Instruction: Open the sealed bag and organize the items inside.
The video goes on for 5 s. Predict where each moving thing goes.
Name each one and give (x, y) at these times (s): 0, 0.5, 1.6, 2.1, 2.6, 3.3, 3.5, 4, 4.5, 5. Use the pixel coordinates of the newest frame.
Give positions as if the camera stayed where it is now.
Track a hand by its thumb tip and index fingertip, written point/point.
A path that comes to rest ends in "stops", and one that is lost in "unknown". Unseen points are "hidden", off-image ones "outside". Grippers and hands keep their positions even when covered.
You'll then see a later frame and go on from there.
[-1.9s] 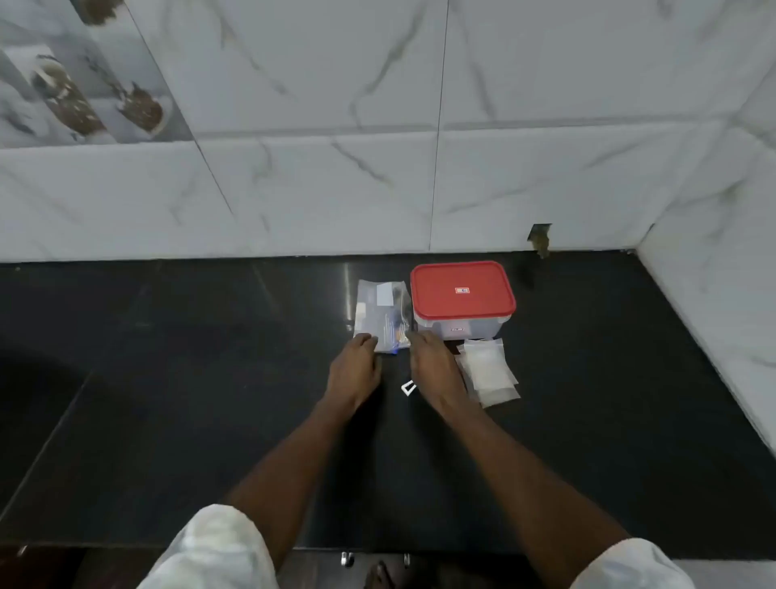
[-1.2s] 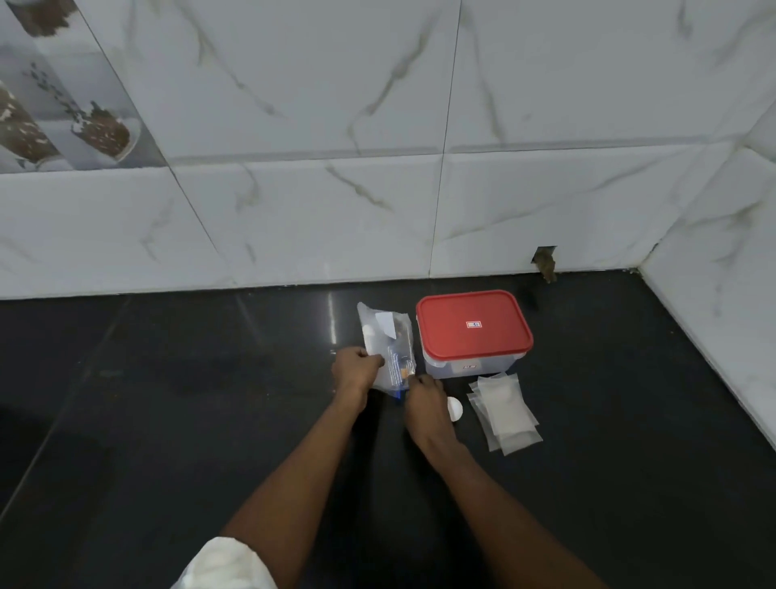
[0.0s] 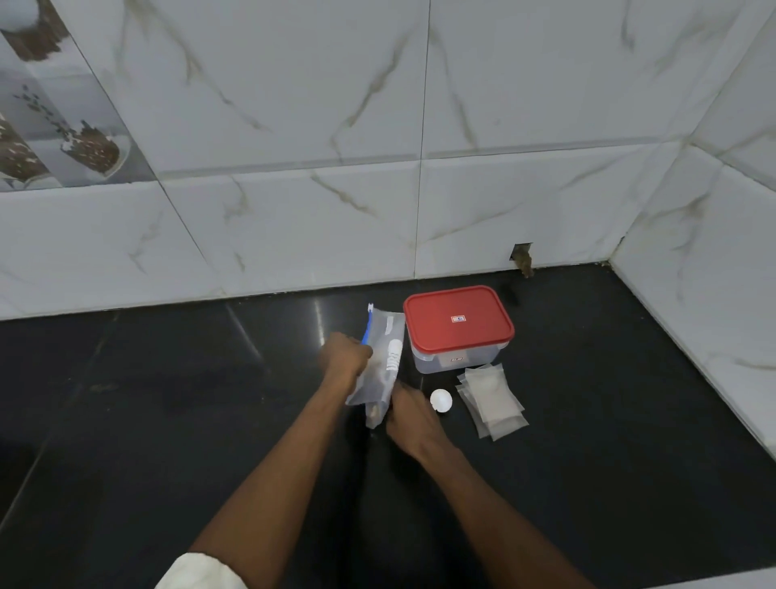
clear zip bag with blue seal and dark pieces: (380, 363) (362, 350) (383, 388) (381, 398) (379, 400) (389, 392) (385, 390) (385, 384) (387, 395) (387, 401)
left hand: (364, 352)/(364, 351) (354, 314)/(363, 313) (344, 349)/(348, 342) (378, 361)/(384, 361) (384, 357)/(381, 359) (369, 366)/(353, 350) (345, 373)/(340, 379) (368, 360)/(376, 368) (368, 383)/(377, 388) (349, 366)/(373, 370)
right hand: (391, 405)/(388, 399) (416, 299)/(411, 286) (441, 338)/(443, 335) (415, 331)/(418, 325) (396, 352)/(405, 363) (434, 342)/(426, 340) (431, 336)/(422, 346) (395, 374)/(390, 373) (408, 379)/(399, 379) (411, 374)/(402, 374)

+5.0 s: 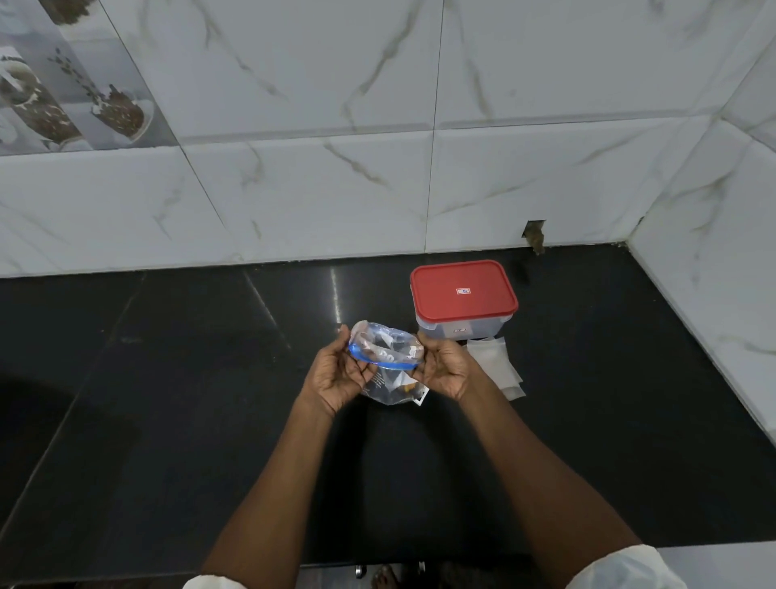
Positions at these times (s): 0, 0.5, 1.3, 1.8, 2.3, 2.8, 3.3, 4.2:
clear zip bag with blue seal and dark pieces: (387, 362) (388, 368) (391, 363) (382, 365) (380, 370) (383, 363) (377, 367) (376, 374)
left hand: (354, 328)/(375, 333) (360, 346)/(372, 355) (372, 369)/(375, 357) (365, 336)/(367, 350) (354, 355)/(339, 357) (356, 365)/(364, 355) (351, 361)/(363, 356) (341, 369)/(346, 355)
right hand: (412, 340)/(403, 339) (410, 343)/(400, 337) (417, 360)/(408, 338) (397, 342)/(401, 340) (413, 351)/(415, 328) (408, 349)/(406, 351) (402, 373)/(391, 365) (408, 353)/(396, 357)

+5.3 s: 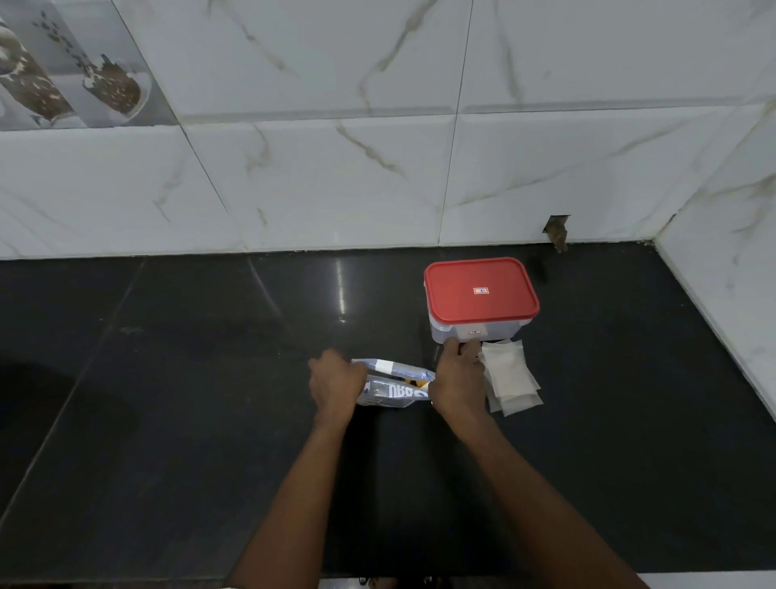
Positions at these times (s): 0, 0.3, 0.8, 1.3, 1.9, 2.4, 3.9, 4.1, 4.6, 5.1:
left hand: (353, 365)/(344, 364) (374, 377)/(356, 366) (368, 374)/(376, 372) (347, 379)/(361, 376) (370, 342)/(378, 361) (383, 371)/(376, 347) (388, 395)/(382, 365) (388, 389)/(384, 359) (378, 389)/(381, 363) (376, 389)/(377, 371)
right hand: (437, 382)/(447, 351) (435, 363)/(432, 354) (415, 376)/(412, 366) (422, 371)/(412, 364) (417, 357)/(401, 362) (425, 368)/(425, 355) (416, 388)/(410, 367) (415, 374)/(405, 355) (417, 387)/(398, 363) (423, 379)/(411, 374)

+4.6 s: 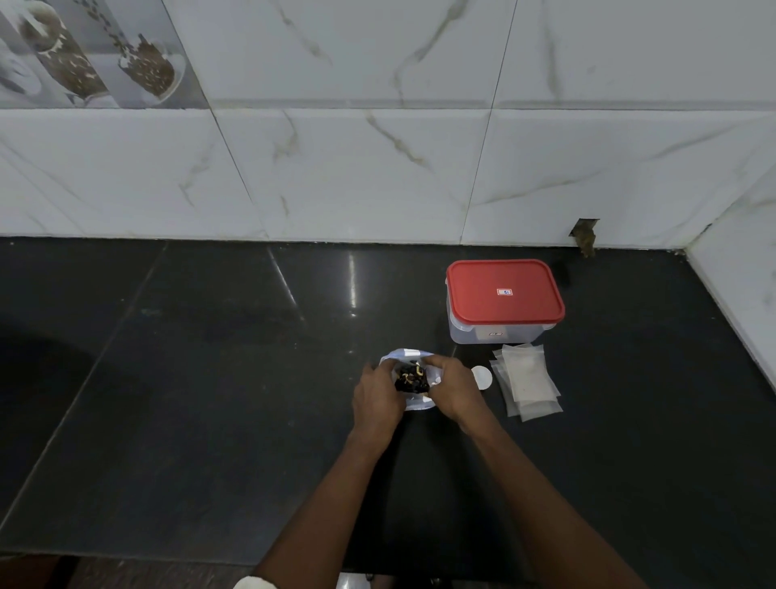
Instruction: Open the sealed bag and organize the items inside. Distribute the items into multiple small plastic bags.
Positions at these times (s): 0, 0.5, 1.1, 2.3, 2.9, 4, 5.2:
left hand: (395, 386)/(399, 360) (393, 386)/(394, 367) (404, 377)/(403, 361) (402, 387)/(385, 358) (398, 350)/(389, 349) (392, 380)/(381, 364) (403, 367)/(393, 360)
right hand: (434, 387)/(416, 361) (441, 379)/(428, 372) (433, 369)/(428, 364) (428, 371)/(408, 350) (420, 392)/(414, 366) (444, 402)/(430, 373) (547, 357)/(539, 355)

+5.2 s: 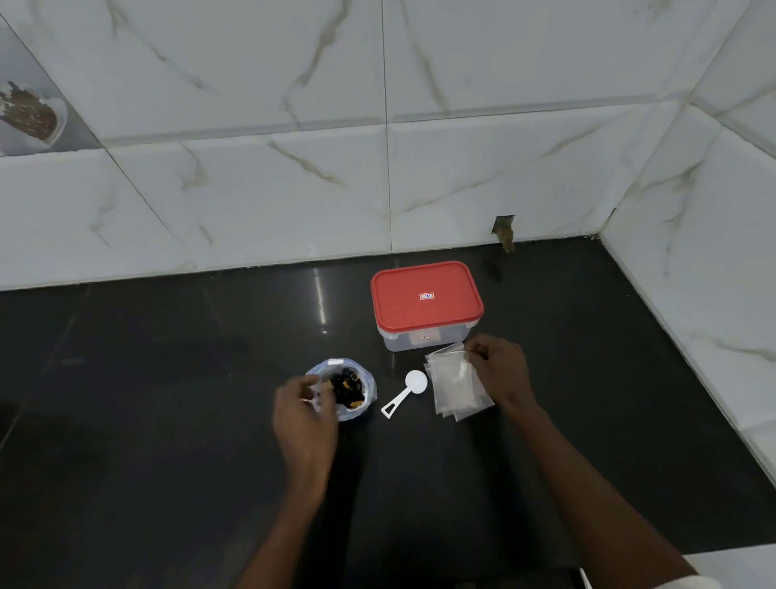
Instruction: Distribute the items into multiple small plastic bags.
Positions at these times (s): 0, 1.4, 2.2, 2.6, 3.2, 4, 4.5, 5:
white plastic measuring spoon: (406, 392) (406, 392) (399, 399) (404, 380) (343, 378) (341, 380) (344, 383) (342, 342)
small clear plastic bag: (458, 378) (413, 368) (318, 347) (287, 358) (294, 389) (297, 382) (297, 382) (312, 381)
left hand: (325, 385)/(318, 379) (403, 357)/(400, 347) (332, 345)/(323, 331) (301, 354)/(294, 345) (305, 378)/(305, 370) (306, 370)/(307, 365) (308, 371)/(309, 365) (332, 378)/(320, 363)
right hand: (472, 354)/(465, 353) (430, 354)/(424, 356) (411, 393)/(404, 393) (406, 387)/(409, 374) (359, 404)/(351, 384) (348, 388)/(344, 380) (362, 381)/(356, 389) (356, 341)/(349, 341)

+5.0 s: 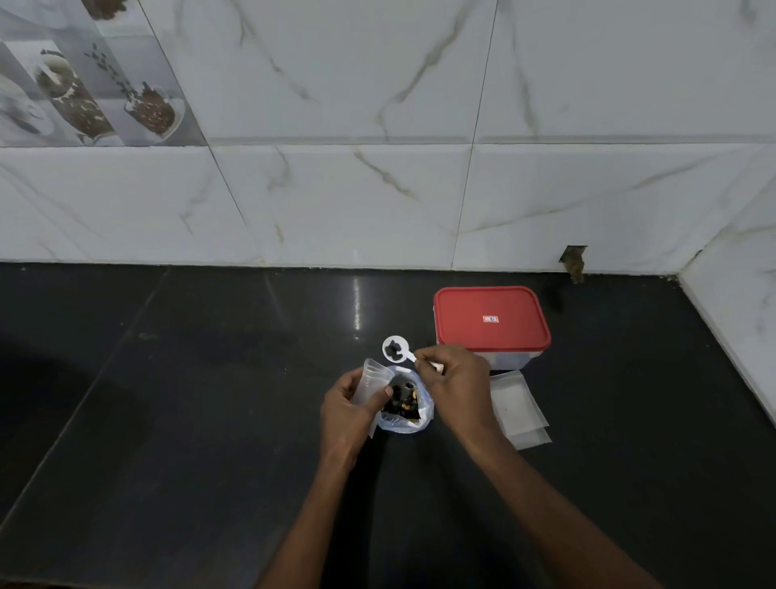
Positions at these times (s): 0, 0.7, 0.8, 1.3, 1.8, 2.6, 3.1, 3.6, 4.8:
white plastic measuring spoon: (409, 355) (412, 378) (402, 389) (398, 389) (402, 399) (386, 366) (406, 363) (399, 385) (381, 369)
small clear plastic bag: (372, 389) (359, 392) (357, 392) (359, 393) (357, 388) (367, 392) (365, 391) (358, 393) (365, 391)
left hand: (390, 389)/(380, 372) (371, 386)/(369, 377) (367, 386)/(367, 378) (367, 384)/(369, 377) (368, 382)/(370, 374) (381, 395)/(372, 378) (379, 393)/(371, 378) (368, 387)/(368, 378) (382, 391)/(371, 375)
right hand: (422, 356)/(415, 354) (419, 391)/(416, 385) (416, 411)/(414, 401) (403, 395)/(398, 388) (419, 402)/(411, 410) (398, 385)/(394, 375) (416, 376)/(411, 374) (397, 415)/(397, 397) (391, 399)/(388, 386)

